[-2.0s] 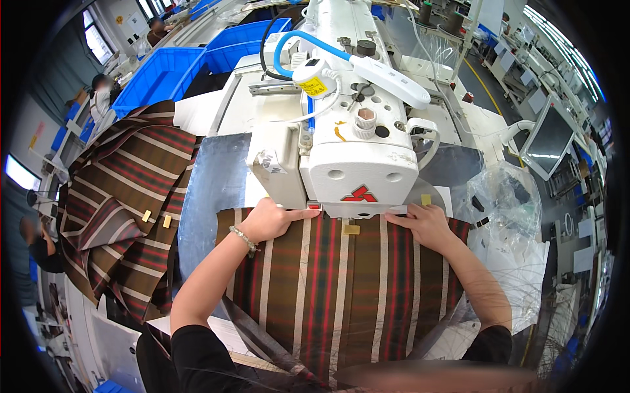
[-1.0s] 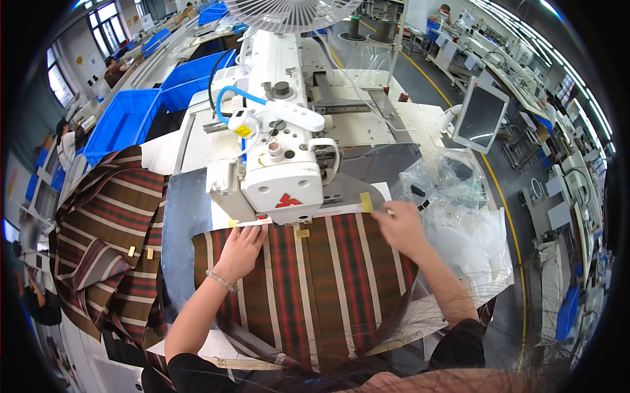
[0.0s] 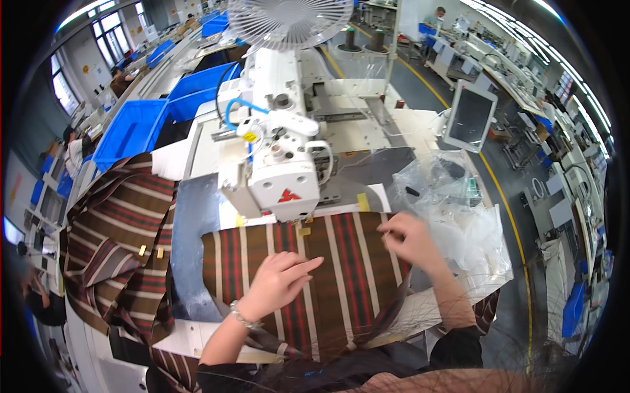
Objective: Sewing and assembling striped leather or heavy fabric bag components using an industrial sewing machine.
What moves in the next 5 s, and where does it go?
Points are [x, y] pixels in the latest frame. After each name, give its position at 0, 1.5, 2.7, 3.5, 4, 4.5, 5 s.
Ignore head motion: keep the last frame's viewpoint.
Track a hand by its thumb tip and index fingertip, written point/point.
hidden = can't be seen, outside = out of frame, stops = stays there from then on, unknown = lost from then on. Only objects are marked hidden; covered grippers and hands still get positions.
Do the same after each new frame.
small dark tab with gold ring: [385, 230] [328, 300] [330, 310] [316, 325] [303, 358] [329, 339] [304, 352]
left hand: [307, 280]/[320, 261] [317, 305]/[320, 291] [318, 312]/[322, 299] [304, 335]/[296, 331] [282, 366]/[276, 368] [223, 372]/[204, 361] [214, 392]/[213, 391]
right hand: [389, 238]/[384, 230] [328, 310]/[330, 297] [335, 317]/[332, 310] [328, 319]/[328, 317] [320, 350]/[319, 345] [331, 340]/[327, 332] [309, 356]/[307, 348]

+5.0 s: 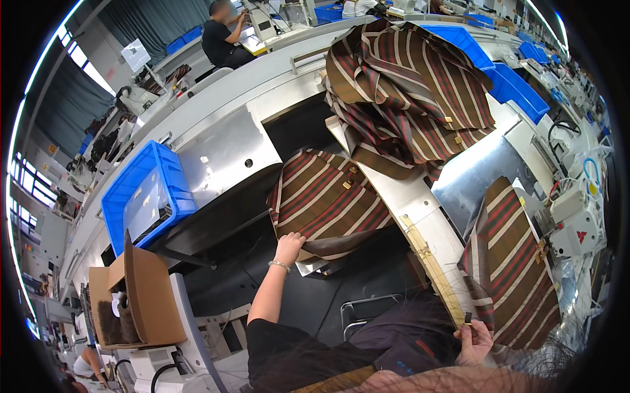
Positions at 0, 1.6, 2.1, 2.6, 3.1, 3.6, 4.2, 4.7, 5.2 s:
small dark tab with gold ring: [468, 319] [497, 332] [490, 343] [491, 341] [494, 338] [495, 337] [494, 339] [495, 343] [499, 342]
brown striped fabric panel with gold plate: [327, 203] [416, 235] stops
left hand: [299, 244]/[301, 243] [490, 335]/[500, 332] [484, 350]/[494, 341] [486, 347]/[502, 325] [493, 336]/[507, 317] [493, 337]/[512, 316] [490, 339]/[513, 317] [488, 342]/[514, 319] [494, 341]/[520, 319]
right hand: [465, 326]/[471, 319] [491, 338]/[497, 332] [487, 348]/[492, 344] [484, 350]/[490, 347] [491, 344]/[496, 340] [491, 344]/[496, 337] [488, 343]/[493, 339] [490, 346]/[494, 344] [495, 345]/[497, 345]

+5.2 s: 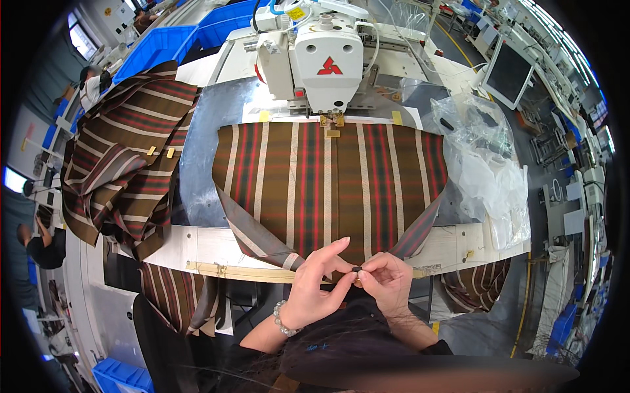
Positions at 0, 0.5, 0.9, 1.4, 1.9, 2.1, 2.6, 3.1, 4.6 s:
small dark tab with gold ring: [356, 271] [354, 265] [355, 257] [349, 250] [352, 162] [342, 134] [336, 129] [335, 131] [336, 141]
left hand: [351, 275]/[345, 238] [347, 269]/[346, 232] [348, 263]/[350, 221] [344, 255]/[348, 214] [325, 227]/[338, 191] [317, 199]/[327, 167] [332, 159]/[330, 129] [339, 162]/[333, 130] [322, 153]/[326, 137]
right hand: [359, 273]/[364, 268] [358, 267]/[359, 261] [356, 258]/[360, 254] [355, 251]/[356, 244] [355, 156]/[359, 158] [345, 131]/[351, 129] [340, 130]/[340, 117] [339, 131]/[346, 127] [344, 142]/[346, 133]

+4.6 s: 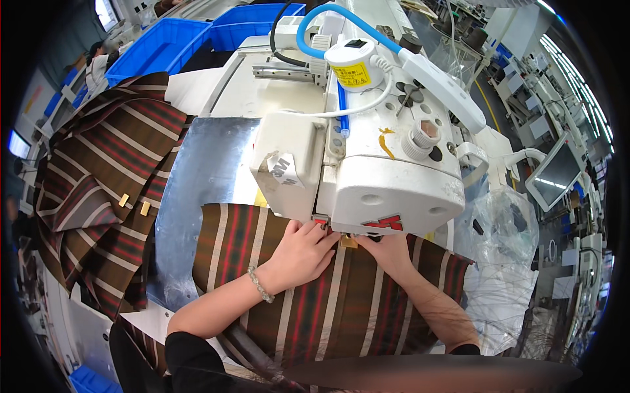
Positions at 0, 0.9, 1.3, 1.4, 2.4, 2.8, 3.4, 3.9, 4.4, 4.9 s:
left hand: [330, 252]/[340, 234] [334, 240]/[330, 235] [334, 238]/[327, 237] [333, 238]/[334, 233] [330, 236]/[336, 230] [330, 236]/[331, 229] [331, 237]/[329, 232] [328, 239]/[330, 234] [324, 241]/[333, 228] [323, 251]/[336, 233]
right hand: [358, 235]/[363, 223] [358, 235]/[362, 222] [356, 244]/[360, 228] [356, 243]/[360, 230] [364, 255]/[359, 239] [358, 258]/[358, 239] [364, 253]/[359, 238] [371, 249]/[368, 243] [356, 249]/[357, 234] [358, 250]/[355, 233]

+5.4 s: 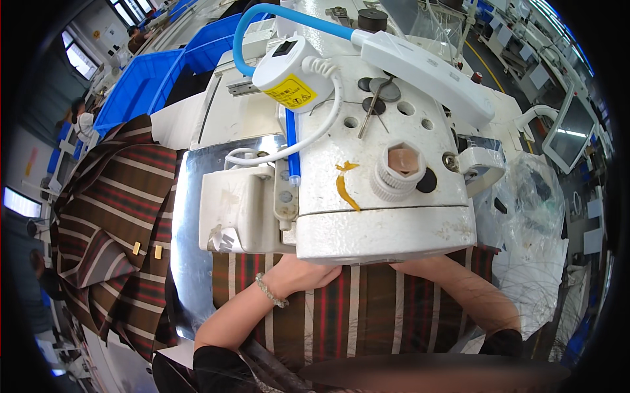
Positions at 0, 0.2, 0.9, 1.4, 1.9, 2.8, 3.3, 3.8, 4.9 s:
left hand: [339, 265]/[343, 249] [340, 266]/[345, 251] [324, 270]/[330, 246] [342, 264]/[350, 248] [349, 267]/[345, 262] [356, 270]/[352, 259] [358, 267]/[358, 251] stops

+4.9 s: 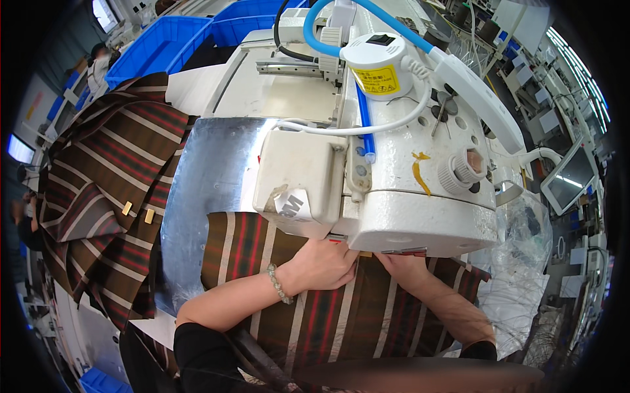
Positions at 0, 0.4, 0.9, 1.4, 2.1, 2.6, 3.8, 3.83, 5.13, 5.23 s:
brown striped fabric panel with gold plate: [348, 303] [348, 303] [348, 303] [348, 303] [348, 303] [346, 308] [351, 344] [350, 346] [353, 373] [353, 369]
small dark tab with gold ring: hidden hidden hidden hidden hidden hidden [367, 284] [366, 286] [374, 324] [374, 311]
left hand: [355, 264]/[354, 245] [353, 266]/[353, 245] [352, 266]/[352, 245] [354, 266]/[349, 247] [354, 271]/[357, 242] [352, 272]/[355, 239] [359, 294]/[359, 273] [360, 295]/[360, 275] [364, 332]/[369, 318] [364, 320]/[366, 306]
right hand: [374, 249]/[373, 236] [375, 249]/[373, 239] [376, 247]/[376, 240] [376, 248]/[378, 240] [373, 254]/[374, 244] [371, 261]/[372, 240] [404, 283]/[417, 287] [404, 285]/[418, 289] [416, 312]/[425, 316] [415, 309]/[425, 312]

